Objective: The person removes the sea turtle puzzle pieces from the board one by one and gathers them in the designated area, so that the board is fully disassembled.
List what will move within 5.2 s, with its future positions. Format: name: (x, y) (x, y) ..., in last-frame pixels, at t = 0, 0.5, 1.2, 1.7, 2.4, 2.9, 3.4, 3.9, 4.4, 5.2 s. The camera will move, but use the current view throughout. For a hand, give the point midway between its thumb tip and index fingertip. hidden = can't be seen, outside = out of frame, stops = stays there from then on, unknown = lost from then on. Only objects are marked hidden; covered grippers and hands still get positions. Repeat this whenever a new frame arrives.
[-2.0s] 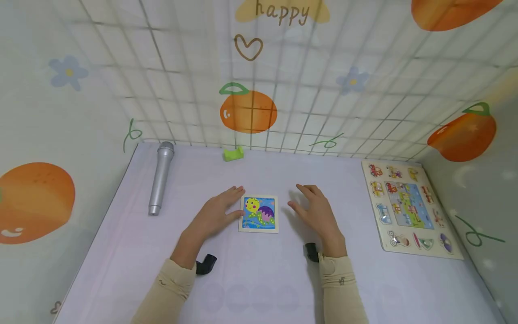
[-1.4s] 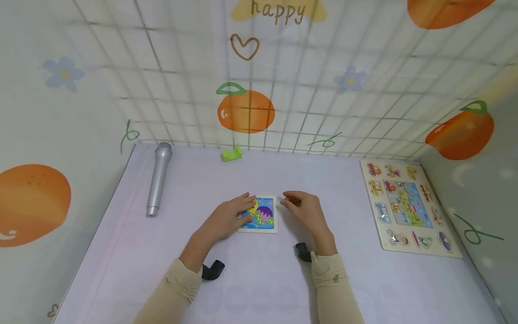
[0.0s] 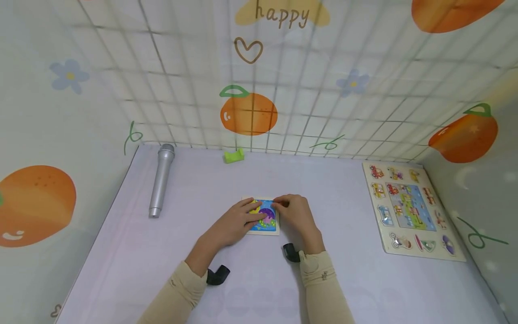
blue corner puzzle piece with purple tip: (270, 205) (270, 205) (270, 205) (270, 205) (270, 204) (268, 204) (268, 205) (270, 204) (286, 201) (306, 198)
right hand: (271, 203) (272, 202) (272, 202) (273, 202) (272, 201) (268, 203) (267, 203) (271, 201) (286, 200) (307, 198)

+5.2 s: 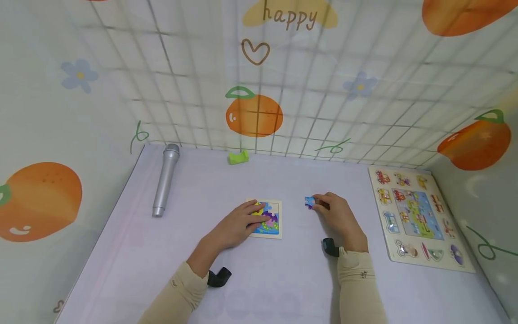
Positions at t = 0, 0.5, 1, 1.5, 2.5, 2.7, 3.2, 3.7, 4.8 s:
blue corner puzzle piece with purple tip: (310, 202) (329, 197) (336, 194) stops
right hand: (311, 201) (329, 198) (337, 194) (338, 193) (339, 193) (338, 193) (321, 195) (289, 200) (268, 209)

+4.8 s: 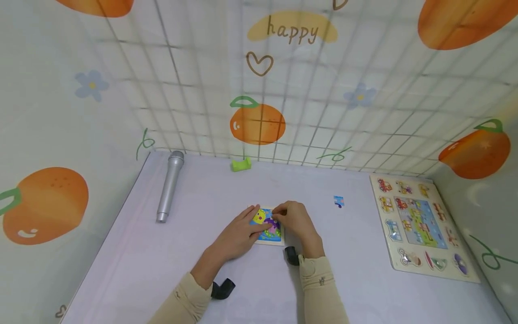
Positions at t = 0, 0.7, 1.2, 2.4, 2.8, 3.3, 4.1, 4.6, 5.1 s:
blue and yellow edge puzzle piece: (265, 213) (266, 213) (271, 209) (315, 200) (323, 199) stops
right hand: (271, 215) (270, 213) (277, 206) (321, 199) (330, 198) (333, 198) (327, 204) (326, 204) (321, 201)

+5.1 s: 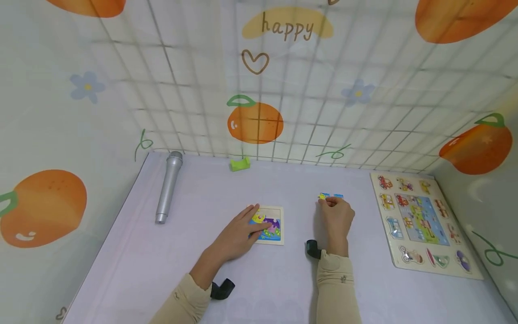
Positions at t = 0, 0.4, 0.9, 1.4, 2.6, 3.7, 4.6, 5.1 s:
corner puzzle piece with yellow turtle head: (257, 214) (257, 214) (257, 214) (257, 214) (257, 214) (255, 213) (262, 205) (283, 199)
right hand: (320, 200) (298, 200) (273, 205) (260, 210) (258, 209) (253, 213) (263, 204) (284, 198)

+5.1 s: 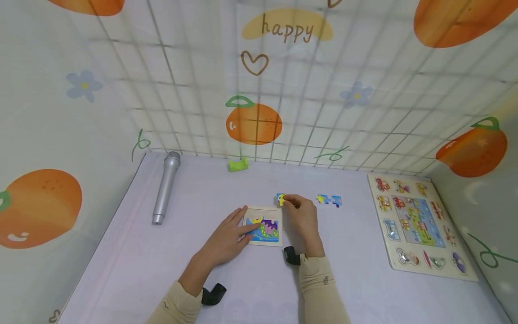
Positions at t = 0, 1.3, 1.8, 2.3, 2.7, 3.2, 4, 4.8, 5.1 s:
corner puzzle piece with yellow turtle head: (281, 200) (303, 198) stops
right hand: (282, 199) (306, 197) (307, 197) (306, 197) (303, 198) (303, 199) (303, 199) (290, 209) (278, 219)

